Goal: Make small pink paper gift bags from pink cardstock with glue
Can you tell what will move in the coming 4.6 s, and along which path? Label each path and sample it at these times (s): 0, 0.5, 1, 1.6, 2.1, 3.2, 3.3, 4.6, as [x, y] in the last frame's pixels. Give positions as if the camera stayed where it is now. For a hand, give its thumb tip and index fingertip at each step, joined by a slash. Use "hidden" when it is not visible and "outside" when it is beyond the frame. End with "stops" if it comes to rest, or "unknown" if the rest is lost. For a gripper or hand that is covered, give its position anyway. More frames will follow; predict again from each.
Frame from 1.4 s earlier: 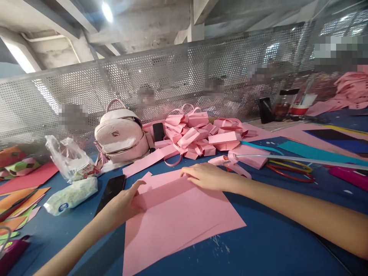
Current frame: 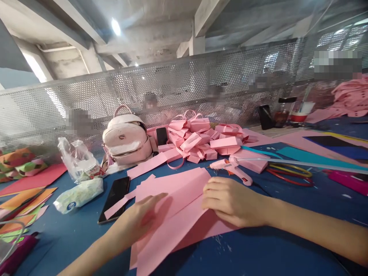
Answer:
creased pink cardstock sheet: [171, 215] [172, 210] [171, 205] [173, 208] [175, 211] [179, 212] [179, 212] [182, 207]
left hand: [151, 216]/[167, 196] [163, 219]/[174, 217] [156, 205]/[166, 200] [153, 223]/[165, 216] [159, 206]/[159, 220] [157, 217]/[160, 225] [157, 218]/[160, 225] [171, 221]/[182, 216]
right hand: [211, 207]/[205, 212] [194, 192]/[195, 195] [188, 188]/[195, 196] [190, 192]/[199, 200] [188, 190]/[196, 196] [191, 195]/[198, 199] [191, 195]/[198, 199] [192, 191]/[197, 197]

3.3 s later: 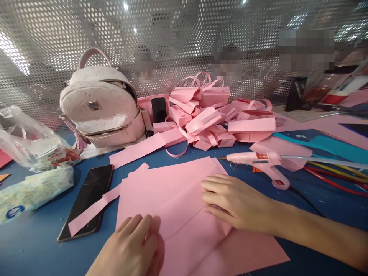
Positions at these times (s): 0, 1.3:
creased pink cardstock sheet: [184, 230] [190, 225]
left hand: [150, 237]/[154, 244] [174, 253]/[188, 236]

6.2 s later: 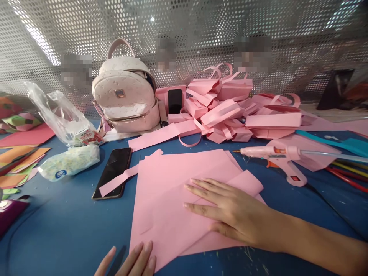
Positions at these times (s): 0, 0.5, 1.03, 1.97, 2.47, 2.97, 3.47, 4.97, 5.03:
creased pink cardstock sheet: [190, 219] [195, 217] [201, 213] [205, 198] [203, 200] [202, 203] stops
right hand: [207, 229]/[185, 206] [207, 230]/[185, 207] [211, 223]/[189, 208] [214, 187]/[220, 191] [214, 184]/[222, 191] [213, 185]/[220, 190] [213, 186]/[218, 190] [285, 207]/[260, 195] [287, 208]/[261, 195]

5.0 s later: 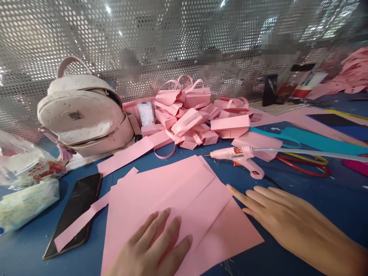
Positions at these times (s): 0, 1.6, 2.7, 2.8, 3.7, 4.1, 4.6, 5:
creased pink cardstock sheet: [179, 221] [193, 249] [175, 231] [175, 228] [177, 223] [176, 225] [171, 231] [173, 231]
left hand: [181, 273]/[189, 237] outside [148, 259]/[163, 231] [151, 255]/[164, 230] unknown
right hand: [250, 205]/[230, 196] [178, 204]/[169, 197] [170, 213]/[151, 199] [171, 215]/[152, 199] [168, 220]/[152, 199] [154, 215]/[142, 199] [124, 220]/[117, 203] [180, 206]/[167, 191]

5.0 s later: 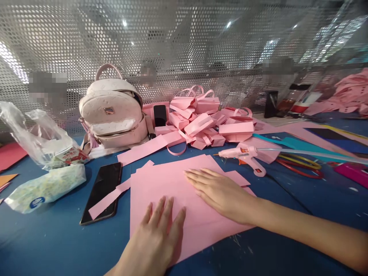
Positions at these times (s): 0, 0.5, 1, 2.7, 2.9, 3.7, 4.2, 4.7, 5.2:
creased pink cardstock sheet: [191, 211] [193, 212] [193, 212] [193, 209] [190, 209] [184, 207] [185, 201] [189, 211] [188, 215]
left hand: [171, 225]/[184, 208] [166, 226]/[185, 209] [168, 223]/[182, 209] [164, 187]/[143, 198] [164, 190]/[149, 205] [148, 199]/[169, 192] [152, 196]/[169, 191] [172, 216]/[192, 205] [187, 255]/[200, 211]
right hand: [197, 191]/[184, 180] [236, 188]/[226, 174] [244, 194]/[239, 173] unknown

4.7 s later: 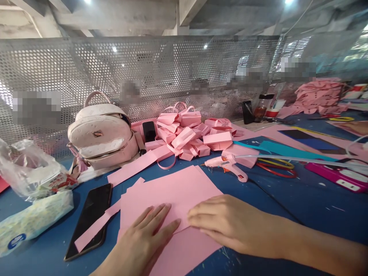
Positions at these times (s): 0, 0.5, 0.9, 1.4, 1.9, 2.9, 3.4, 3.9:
creased pink cardstock sheet: [175, 226] [175, 231] [177, 228] [174, 228] [168, 231] [177, 220] [175, 214] [174, 216]
left hand: [161, 235]/[179, 219] [176, 275]/[186, 225] [158, 241]/[166, 220] [140, 220]/[159, 210] [149, 219]/[157, 219] [147, 212]/[150, 219] [149, 212]/[152, 215] [150, 211]/[153, 219]
right hand: [202, 233]/[185, 228] [211, 275]/[182, 218] [222, 258]/[197, 207] [193, 204]/[186, 206] [167, 211]/[172, 217] [194, 190]/[201, 198] [195, 188]/[200, 195] [191, 201]/[190, 206]

